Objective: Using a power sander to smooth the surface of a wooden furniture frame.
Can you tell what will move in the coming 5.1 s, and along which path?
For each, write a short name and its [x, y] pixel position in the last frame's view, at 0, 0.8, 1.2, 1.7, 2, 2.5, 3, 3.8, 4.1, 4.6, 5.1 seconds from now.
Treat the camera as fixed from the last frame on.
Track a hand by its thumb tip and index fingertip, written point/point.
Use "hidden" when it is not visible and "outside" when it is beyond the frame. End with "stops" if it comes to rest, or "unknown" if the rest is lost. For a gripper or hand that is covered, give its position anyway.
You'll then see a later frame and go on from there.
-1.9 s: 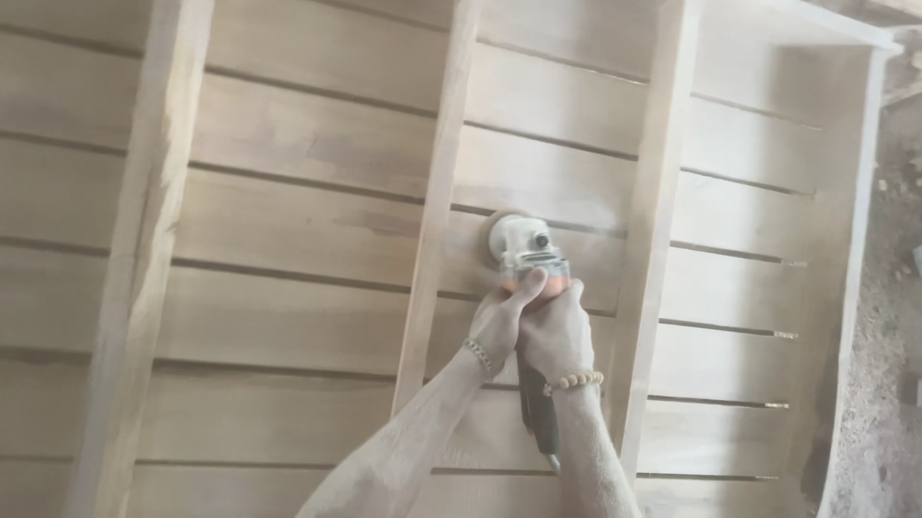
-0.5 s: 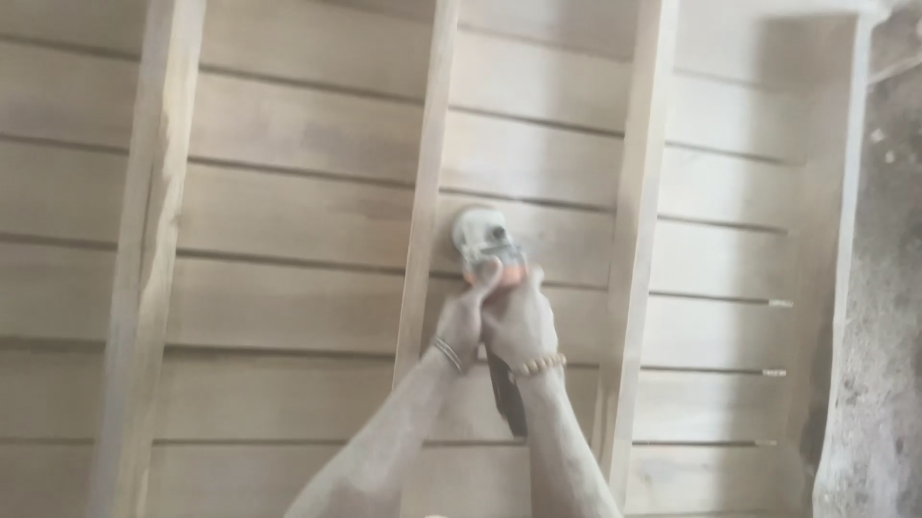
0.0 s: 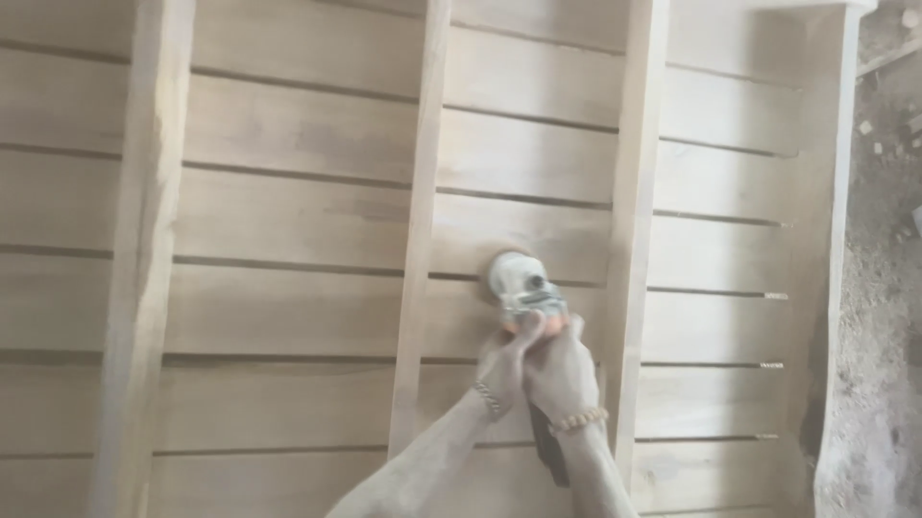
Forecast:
orange and grey power sander: [532, 312] [519, 291] [576, 280] [584, 274] [568, 280] [546, 279] [516, 276] [582, 252] [566, 278] [558, 279] [587, 290]
left hand: [518, 318]/[533, 320] [530, 298]/[541, 306] [568, 275]/[563, 290] [579, 267]/[578, 281] [567, 285]/[577, 298] [533, 282]/[551, 288] [522, 277]/[528, 286] [584, 258]/[559, 286] [555, 276]/[551, 282] [564, 277]/[555, 292] [589, 282]/[583, 305]
right hand: [508, 348]/[543, 333] [519, 321]/[557, 312] [541, 303]/[584, 295] [560, 301]/[599, 292] [545, 308]/[584, 299] [523, 316]/[563, 297] [519, 298]/[561, 292] [559, 282]/[595, 291] [540, 309]/[575, 305] [547, 294]/[575, 301] [570, 311]/[603, 316]

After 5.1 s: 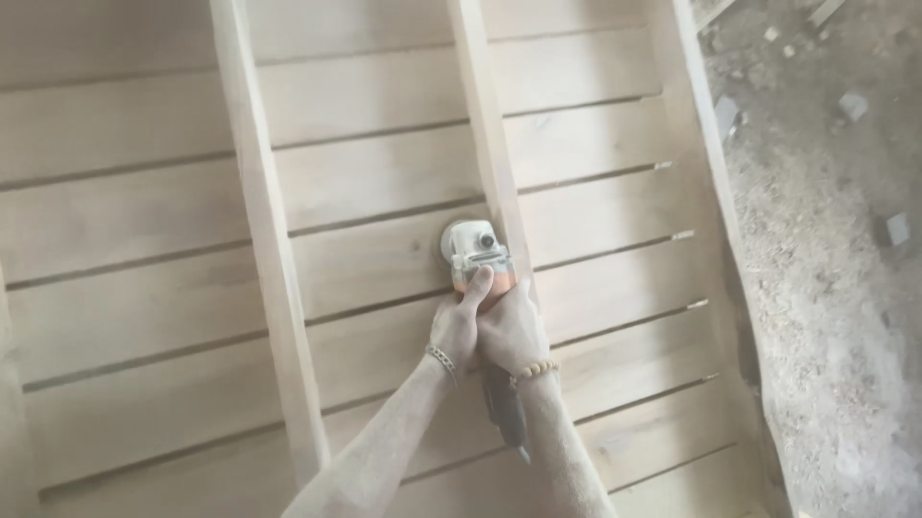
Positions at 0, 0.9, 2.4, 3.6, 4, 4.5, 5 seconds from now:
orange and grey power sander: [483, 273] [446, 255] [503, 328] [504, 341] [443, 334] [409, 345] [383, 350]
left hand: [476, 267]/[492, 287] [447, 256]/[454, 274] [502, 329]/[497, 349] [504, 333]/[498, 349] [452, 337]/[469, 337] [391, 351]/[424, 343] [366, 359]/[404, 344]
right hand: [466, 301]/[506, 294] [431, 282]/[473, 271] [468, 370]/[506, 350] [473, 371]/[510, 349] [436, 367]/[465, 340] [409, 369]/[441, 345] [369, 389]/[420, 363]

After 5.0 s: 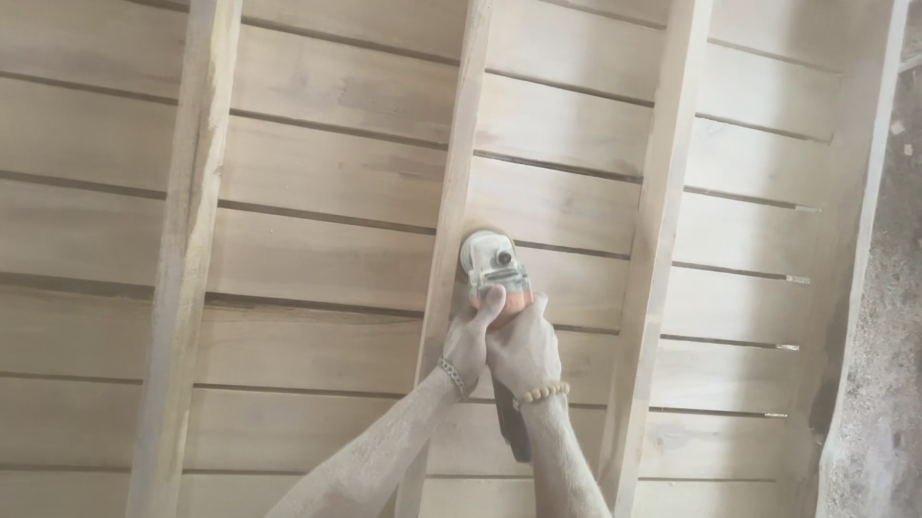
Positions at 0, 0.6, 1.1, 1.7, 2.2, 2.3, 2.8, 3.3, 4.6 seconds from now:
orange and grey power sander: [498, 289] [509, 309] [575, 315] [596, 309] [570, 332] [526, 333] [500, 325] [508, 331] [488, 336]
left hand: [494, 290]/[509, 292] [502, 322]/[514, 331] [564, 314]/[572, 317] [587, 304]/[584, 314] [565, 337]/[556, 342] [535, 337]/[532, 340] [501, 335]/[512, 340] [507, 337]/[515, 344] [496, 339]/[511, 335]
right hand: [477, 318]/[524, 312] [490, 338]/[533, 329] [546, 340]/[586, 333] [569, 331]/[601, 319] [536, 351]/[577, 351] [513, 350]/[557, 341] [495, 348]/[533, 335] [496, 349]/[538, 339] [494, 355]/[527, 339]

